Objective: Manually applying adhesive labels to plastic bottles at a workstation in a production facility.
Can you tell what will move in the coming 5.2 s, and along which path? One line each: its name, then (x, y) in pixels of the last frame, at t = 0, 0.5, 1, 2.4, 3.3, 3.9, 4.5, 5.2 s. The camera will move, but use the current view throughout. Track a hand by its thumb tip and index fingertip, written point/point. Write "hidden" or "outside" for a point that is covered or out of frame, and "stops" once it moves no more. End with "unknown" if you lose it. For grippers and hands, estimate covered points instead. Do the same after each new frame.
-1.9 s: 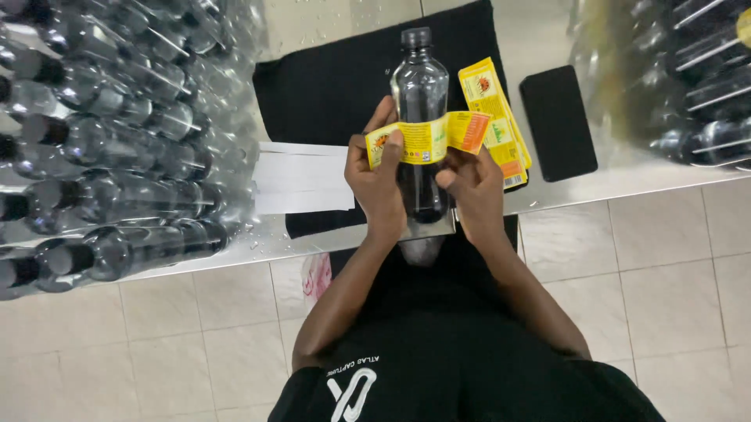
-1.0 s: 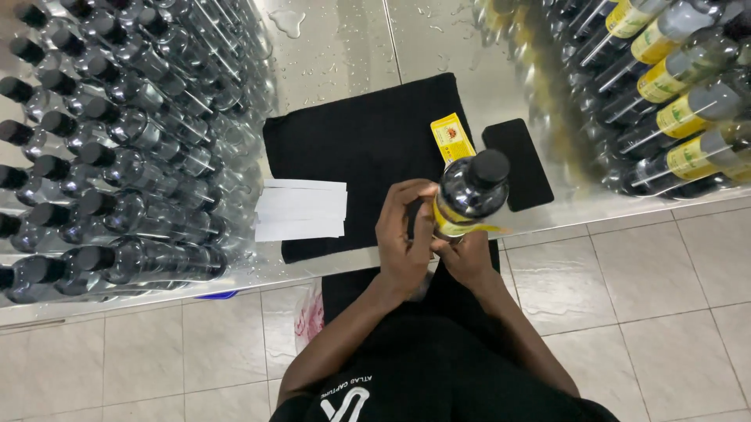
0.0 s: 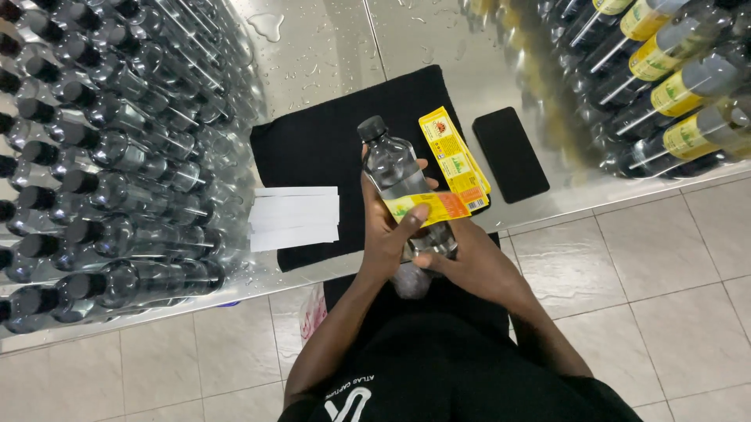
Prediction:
clear plastic bottle with black cap: (405, 193) (411, 200) (419, 198) (418, 216) (529, 216) outside outside outside
yellow adhesive label: (417, 209) (421, 215) (425, 218) (427, 232) (504, 222) outside outside outside
left hand: (427, 212)/(368, 148) (445, 225)/(431, 169) (446, 236)/(428, 179) (448, 224)/(424, 167) (496, 269)/(477, 201) (353, 230)/(356, 223) (361, 235)/(364, 228) (373, 245)/(373, 237)
right hand: (405, 262)/(420, 219) (425, 258)/(422, 239) (419, 257)/(439, 216) (424, 253)/(457, 216) (453, 226)/(482, 216) outside outside (373, 41)/(389, 31)

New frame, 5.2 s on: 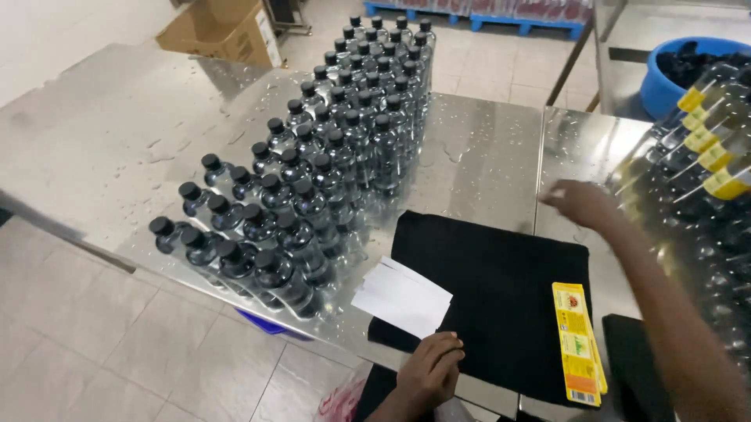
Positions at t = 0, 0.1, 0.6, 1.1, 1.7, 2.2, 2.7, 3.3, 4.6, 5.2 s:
clear plastic bottle with black cap: (385, 156) (385, 156) (416, 158) (521, 284) (510, 309) (513, 306) stops
yellow adhesive label: (576, 343) (576, 343) (576, 343) (576, 343) (576, 343) (576, 343) (576, 343) (572, 327) (570, 390) (578, 407)
left hand: (461, 359)/(465, 351) (459, 357)/(464, 352) (453, 351)/(461, 348) (484, 323)/(485, 300) (497, 324)/(492, 297) (500, 331)/(502, 301) (501, 344)/(503, 318) (469, 330)/(491, 318) (555, 370)/(554, 355) (568, 383)/(572, 371)
right hand: (537, 197)/(551, 196) (462, 195)/(450, 190) (400, 172)/(427, 159) (516, 279)/(529, 272) (500, 304)/(522, 308) (506, 317)/(526, 307) (507, 324)/(528, 308) (558, 349)/(563, 339) (566, 369)/(577, 357) (586, 378)/(585, 373)

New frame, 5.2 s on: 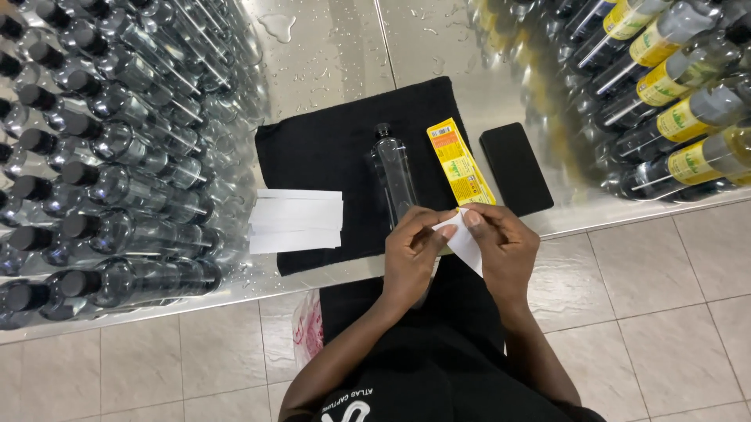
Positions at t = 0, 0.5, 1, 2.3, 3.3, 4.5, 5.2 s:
yellow adhesive label: (467, 243) (465, 232) (466, 217) (510, 219) (389, 188) (405, 222) (405, 226)
white label backing strip: (460, 240) (409, 224) (450, 259) (297, 201) stops
left hand: (454, 226)/(455, 213) (397, 199)/(382, 176) (421, 239)/(422, 222) (236, 204)/(232, 194) (363, 200)/(350, 183) (375, 220)/(369, 214) (370, 227)/(364, 222)
right hand: (470, 212)/(469, 206) (517, 228)/(499, 229) (508, 217)/(499, 217) (565, 230)/(560, 232) (418, 226)/(409, 232) (440, 215)/(439, 228) (455, 217)/(453, 224)

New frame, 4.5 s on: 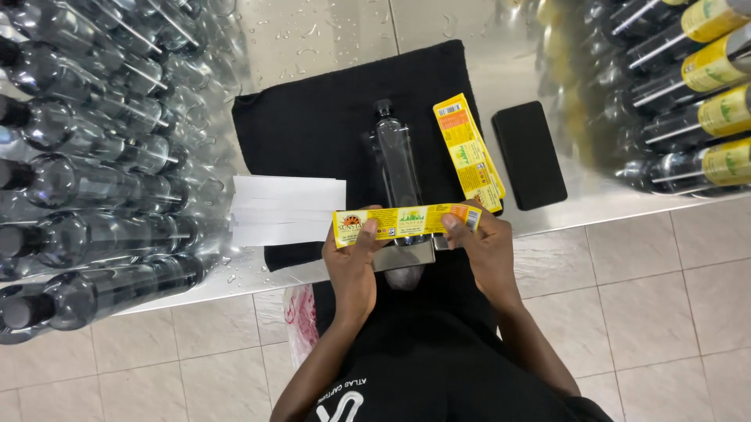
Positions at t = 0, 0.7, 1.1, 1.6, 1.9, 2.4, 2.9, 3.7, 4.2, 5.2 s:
yellow adhesive label: (407, 222) (406, 226) (407, 225) (412, 225) (414, 216) (409, 177) (407, 165) (408, 166) (407, 166) (400, 168)
left hand: (374, 220)/(366, 210) (368, 228)/(361, 218) (371, 230)/(366, 220) (376, 229)/(369, 217) (378, 221)/(372, 206) (377, 181)/(359, 165) (377, 167)/(362, 153) stops
right hand: (446, 215)/(444, 227) (463, 217)/(459, 223) (465, 216)/(461, 224) (470, 217)/(464, 224) (470, 207)/(463, 212) (441, 158)/(453, 168) (436, 148)/(450, 150) (442, 145)/(453, 146) (442, 145)/(452, 147) (428, 156)/(438, 163)

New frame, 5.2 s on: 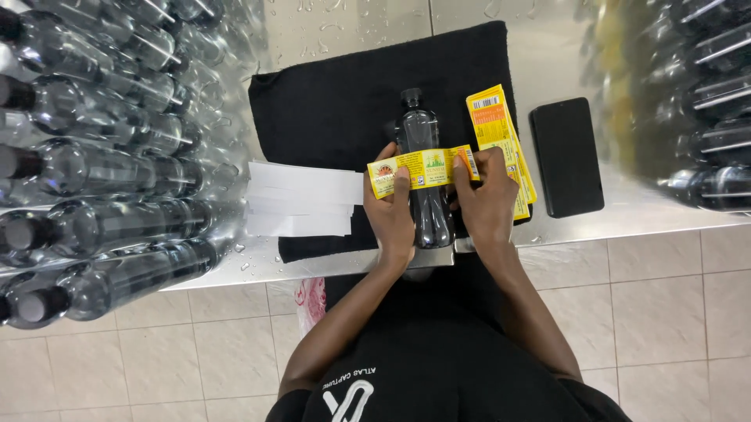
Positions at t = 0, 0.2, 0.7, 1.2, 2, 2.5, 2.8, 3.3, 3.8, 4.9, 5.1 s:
clear plastic bottle with black cap: (424, 171) (424, 171) (446, 173) (467, 189) (403, 173) (495, 258) (552, 266) (554, 286) (570, 296) (547, 226) (542, 217)
yellow adhesive label: (427, 169) (429, 166) (449, 198) (468, 222) (427, 205) (466, 256) (508, 267) (511, 282) (527, 294) (524, 237) (529, 239)
left hand: (408, 168)/(393, 149) (398, 170)/(387, 150) (422, 204)/(400, 162) (429, 234)/(401, 197) (457, 226)/(416, 189) (480, 275)/(459, 210) (501, 267)/(489, 215) (500, 285)/(485, 224) (511, 296)/(499, 237) (519, 280)/(488, 220) (527, 307)/(509, 234)
right hand: (459, 156)/(468, 165) (467, 161)/(481, 158) (435, 248)/(440, 189) (449, 256)/(457, 200) (491, 332)/(508, 238) (554, 352)/(542, 223) (640, 346)/(567, 214) (617, 351)/(552, 267) (560, 338)/(565, 255) (523, 288)/(566, 177) (536, 241)/(540, 175)

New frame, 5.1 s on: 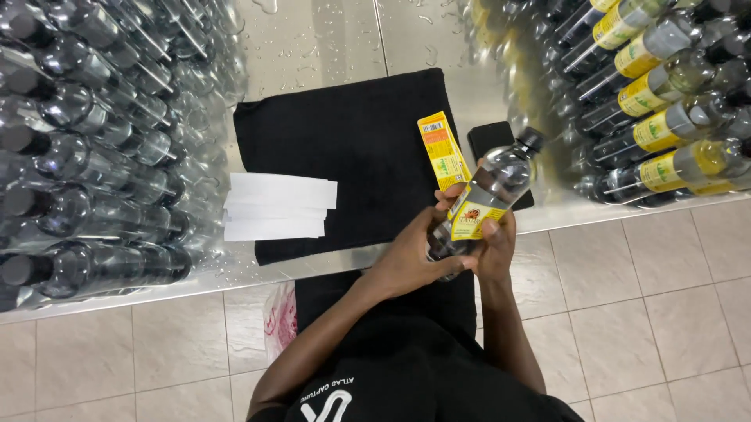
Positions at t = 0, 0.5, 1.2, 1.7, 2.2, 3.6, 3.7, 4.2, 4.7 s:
clear plastic bottle with black cap: (483, 202) (470, 197) (466, 196) (471, 196) (474, 197) (474, 199) (474, 201) (482, 205) (475, 205)
left hand: (477, 264)/(458, 214) (478, 265)/(458, 233) (472, 267)/(450, 218) (467, 255)/(447, 212) (467, 256)/(447, 210) (462, 257)/(441, 210) stops
right hand: (480, 217)/(478, 170) (495, 216)/(440, 190) (481, 229)/(430, 197) (482, 210)/(446, 189) (469, 212)/(450, 173) (446, 221)/(451, 184) (448, 226)/(454, 191) (474, 213)/(473, 182) (449, 225)/(467, 188)

